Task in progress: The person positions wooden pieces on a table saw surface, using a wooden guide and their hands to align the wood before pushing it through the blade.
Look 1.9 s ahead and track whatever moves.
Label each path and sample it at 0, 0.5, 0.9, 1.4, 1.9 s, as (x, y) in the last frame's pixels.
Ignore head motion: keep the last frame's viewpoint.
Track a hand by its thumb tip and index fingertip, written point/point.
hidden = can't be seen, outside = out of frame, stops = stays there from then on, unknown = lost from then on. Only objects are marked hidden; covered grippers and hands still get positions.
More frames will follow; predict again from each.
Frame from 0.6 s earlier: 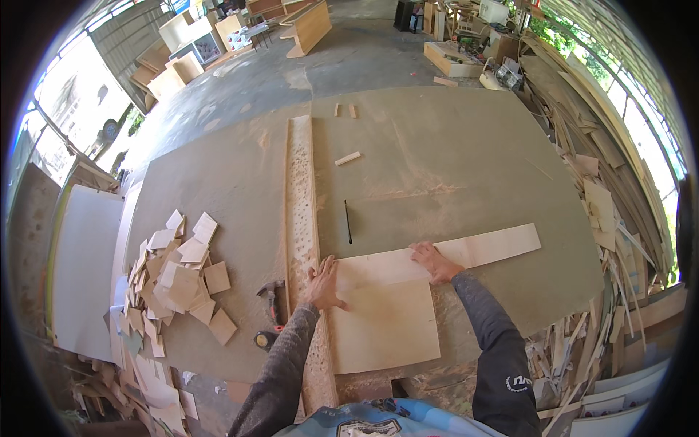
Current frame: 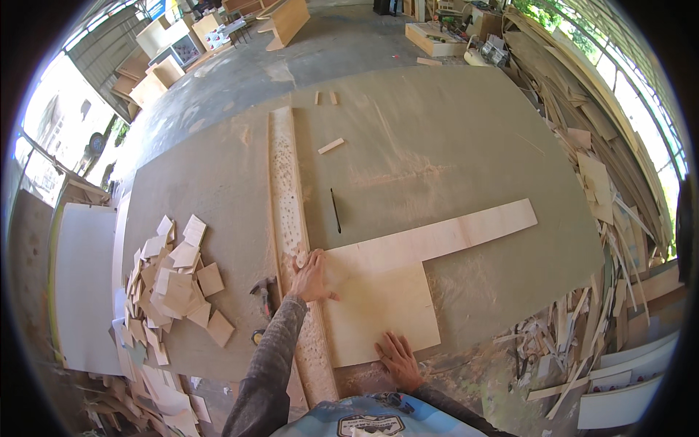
long plywood strip: (435, 239) (432, 236) (424, 220) (418, 202) (416, 192)
square plywood panel: (381, 315) (380, 311) (374, 296) (369, 274) (366, 262)
left hand: (339, 303)/(320, 253) (331, 302)/(317, 253) (326, 284)/(313, 239) (321, 262)/(309, 222) (319, 250)/(307, 203)
right hand: (376, 368)/(375, 346) (373, 361)/(372, 342) (369, 343)/(368, 324) (364, 322)/(362, 303) (359, 308)/(356, 288)

